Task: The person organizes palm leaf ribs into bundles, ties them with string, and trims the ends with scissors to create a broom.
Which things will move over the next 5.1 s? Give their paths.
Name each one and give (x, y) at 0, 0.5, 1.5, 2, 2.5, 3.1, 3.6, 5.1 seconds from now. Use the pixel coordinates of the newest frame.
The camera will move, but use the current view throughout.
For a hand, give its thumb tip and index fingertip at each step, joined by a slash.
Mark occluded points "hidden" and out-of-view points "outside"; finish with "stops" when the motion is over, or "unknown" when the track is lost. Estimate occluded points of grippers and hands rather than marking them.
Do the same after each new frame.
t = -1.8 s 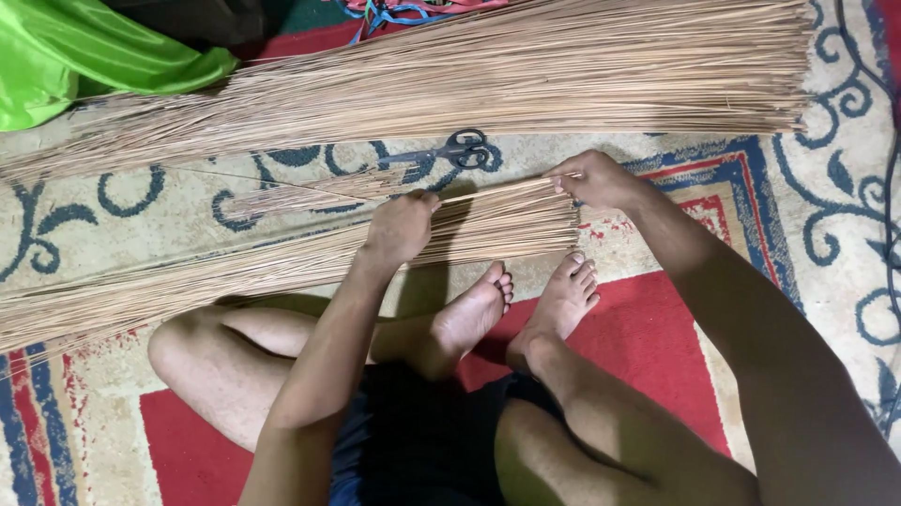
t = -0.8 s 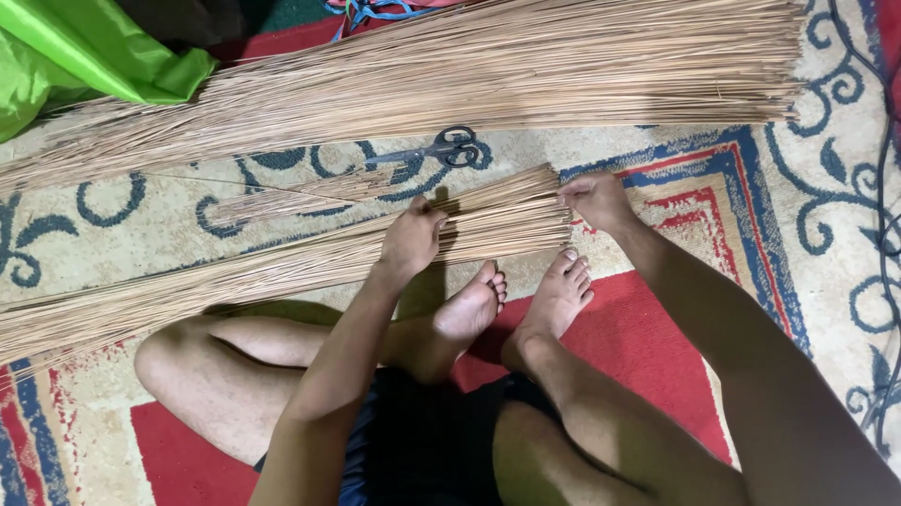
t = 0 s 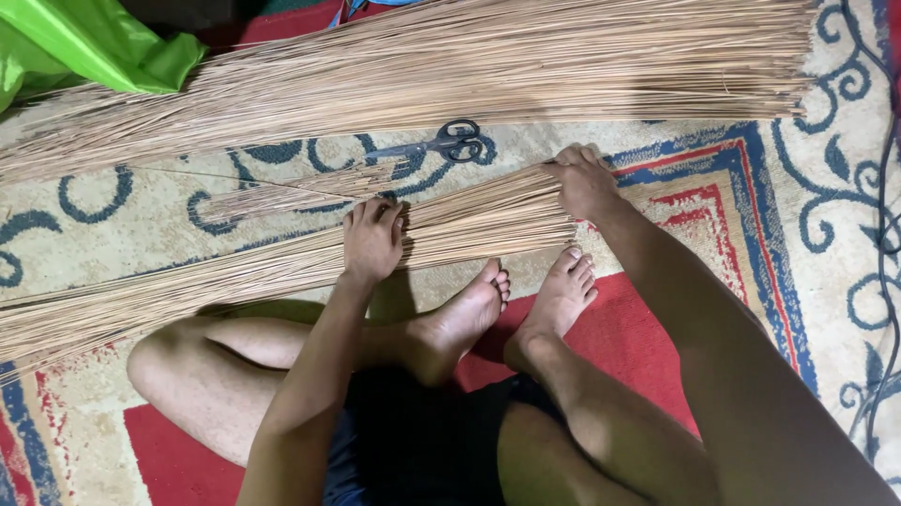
slim bundle of palm ribs: (275, 268) (275, 268) (275, 268) (273, 269) (273, 282) (273, 276) (270, 276) (246, 284)
left hand: (401, 222)/(401, 208) (410, 228)/(403, 209) (408, 231)/(396, 207) (406, 282)/(393, 208) (408, 272)/(399, 239) (403, 277)/(402, 218) (403, 285)/(399, 219) (273, 185)/(268, 184)
right hand: (564, 186)/(546, 172) (562, 173)/(556, 156) (568, 176)/(566, 188) (548, 258)/(511, 179) (549, 247)/(533, 210) (541, 250)/(524, 193) (539, 267)/(523, 183) (367, 168)/(357, 138)

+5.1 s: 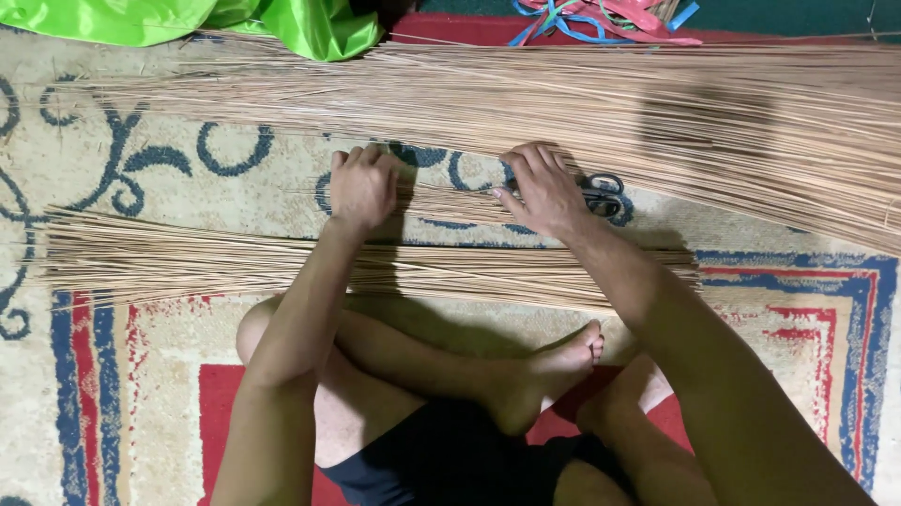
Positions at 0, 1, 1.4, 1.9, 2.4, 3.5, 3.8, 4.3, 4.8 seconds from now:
long single palm rib: hidden hidden hidden hidden (476, 193) (540, 231) (537, 221) (460, 231) (423, 220)
left hand: (396, 174)/(391, 171) (369, 167)/(361, 167) (370, 159)/(360, 163) (391, 158)/(381, 156) (429, 188)/(430, 190) (512, 234)/(509, 226) (485, 219)/(480, 217) (537, 245)/(532, 237) (497, 219)/(493, 220)
right hand: (502, 187)/(503, 156) (459, 178)/(456, 156) (458, 170)/(461, 172) (475, 145)/(476, 141) (516, 203)/(513, 198) (576, 242)/(571, 236) (599, 238)/(595, 232) (559, 250)/(555, 244) (646, 245)/(636, 242)

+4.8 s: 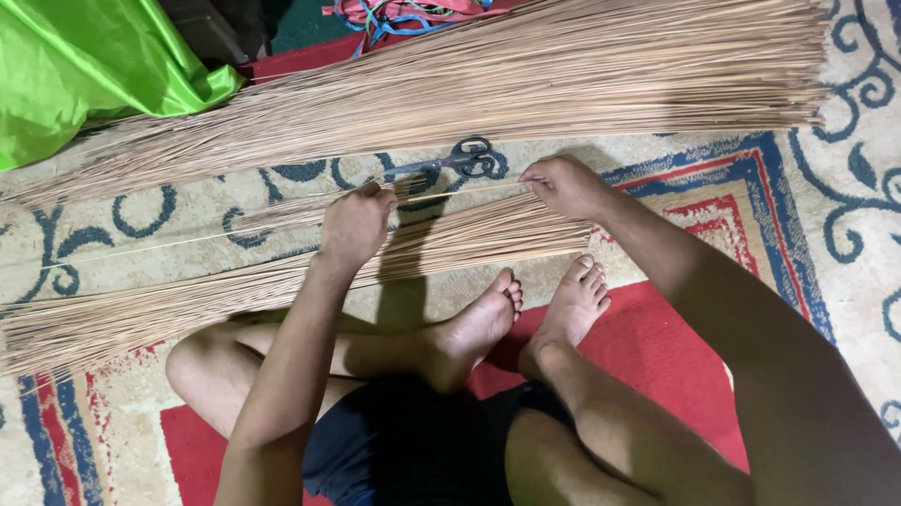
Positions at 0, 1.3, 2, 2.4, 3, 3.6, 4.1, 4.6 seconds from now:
long single palm rib: (318, 222) (374, 212) (353, 219) (350, 221) (350, 222) (382, 225) (368, 225) (430, 203)
left hand: (389, 204)/(389, 207) (443, 200)/(440, 203) (429, 195)/(431, 196) (433, 195)/(438, 200) (435, 194)/(440, 200) (462, 213)/(463, 216) (431, 219)/(438, 217) (406, 221)/(409, 221)
right hand: (533, 187)/(526, 187) (590, 184)/(587, 175) (591, 138)/(594, 129) (588, 141)/(598, 127) (589, 144)/(603, 127) (498, 210)/(494, 208) (504, 210)/(502, 209) (521, 198)/(513, 196)

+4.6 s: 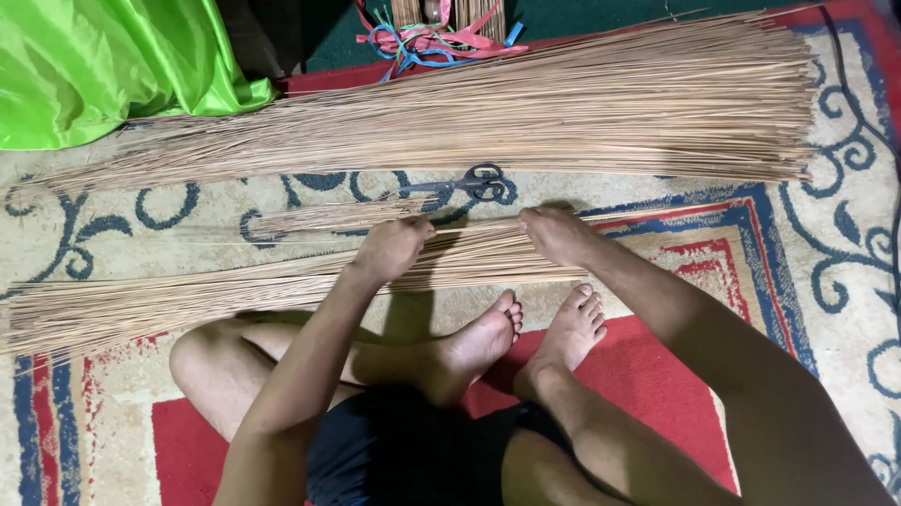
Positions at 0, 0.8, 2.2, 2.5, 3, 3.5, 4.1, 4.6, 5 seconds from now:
black-handled scissors: (465, 184) (465, 184) (465, 184) (465, 184) (465, 184) (489, 188) (495, 184) (449, 188) (428, 195)
long single palm rib: (443, 226) (486, 226) (579, 252) (593, 251) (608, 254) (534, 256) (519, 257) (518, 271) (505, 277)
left hand: (420, 242)/(422, 242) (410, 240)/(411, 241) (432, 229)/(437, 225) (432, 239)/(420, 228) (394, 211)/(397, 192) (393, 217)/(399, 202) (407, 223)/(414, 208) (422, 233)/(429, 218) (430, 230)/(440, 217)
right hand: (530, 230)/(522, 228) (546, 233)/(544, 233) (458, 235)/(458, 246) (469, 229)/(466, 240) (475, 231)/(473, 244) (513, 195)/(507, 185) (520, 209)/(519, 189) (468, 211)/(500, 197) (441, 213)/(478, 195)

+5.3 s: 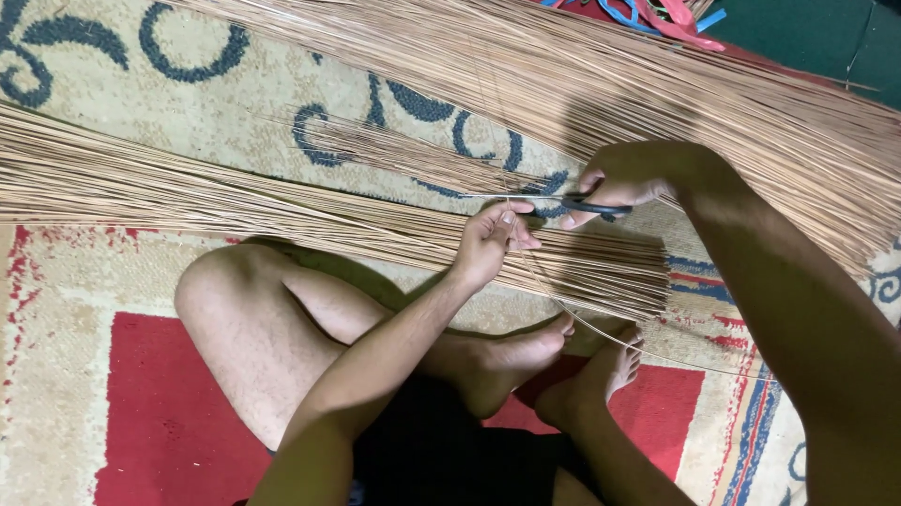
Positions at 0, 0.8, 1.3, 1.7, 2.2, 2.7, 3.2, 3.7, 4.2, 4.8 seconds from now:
black-handled scissors: (560, 200) (546, 186) (557, 147) (558, 154) (533, 132) stops
long single palm rib: (577, 316) (591, 320) (601, 291) (599, 300) (645, 300) (690, 285) (674, 272) (674, 258) (572, 208) (532, 203)
left hand: (505, 213)/(526, 207) (495, 209)/(514, 202) (477, 199)/(496, 188) (469, 202)/(488, 192) (467, 169)/(485, 155) (365, 107)/(320, 114) (471, 204)/(474, 204) (506, 216)/(503, 205) (411, 164)/(403, 161) (473, 199)/(478, 194)
right hand: (567, 228)/(604, 219) (554, 214)/(590, 202) (577, 175)/(584, 164) (578, 184)/(584, 171) (604, 257)/(590, 270) (560, 223)/(539, 221) (538, 221)/(527, 216) (552, 225)/(539, 215) (586, 226)/(579, 217) (569, 230)/(563, 222)

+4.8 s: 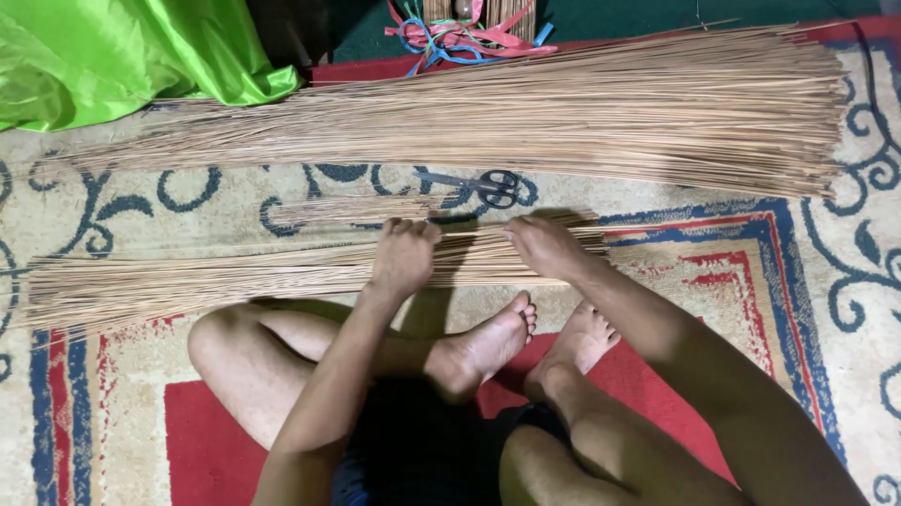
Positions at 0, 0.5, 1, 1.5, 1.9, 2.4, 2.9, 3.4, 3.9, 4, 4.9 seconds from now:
long single palm rib: (472, 232) (478, 242) (461, 238) (492, 227) hidden hidden hidden hidden hidden hidden hidden
left hand: (420, 246)/(429, 243) (453, 251)/(457, 251) (436, 247)/(444, 243) (474, 237)/(475, 239) (482, 244)/(484, 245) (470, 251)/(473, 246) (448, 239)/(451, 235) (393, 150)/(395, 146) (386, 120)/(378, 110) stops
right hand: (514, 240)/(513, 237) (506, 247)/(500, 248) (548, 238)/(537, 243) (580, 217)/(574, 211) (614, 233)/(615, 228) (595, 237)/(603, 228) (555, 223)/(554, 214) (450, 156)/(450, 151) (413, 115)/(410, 110) (412, 114)/(410, 110) (417, 122)/(418, 114)

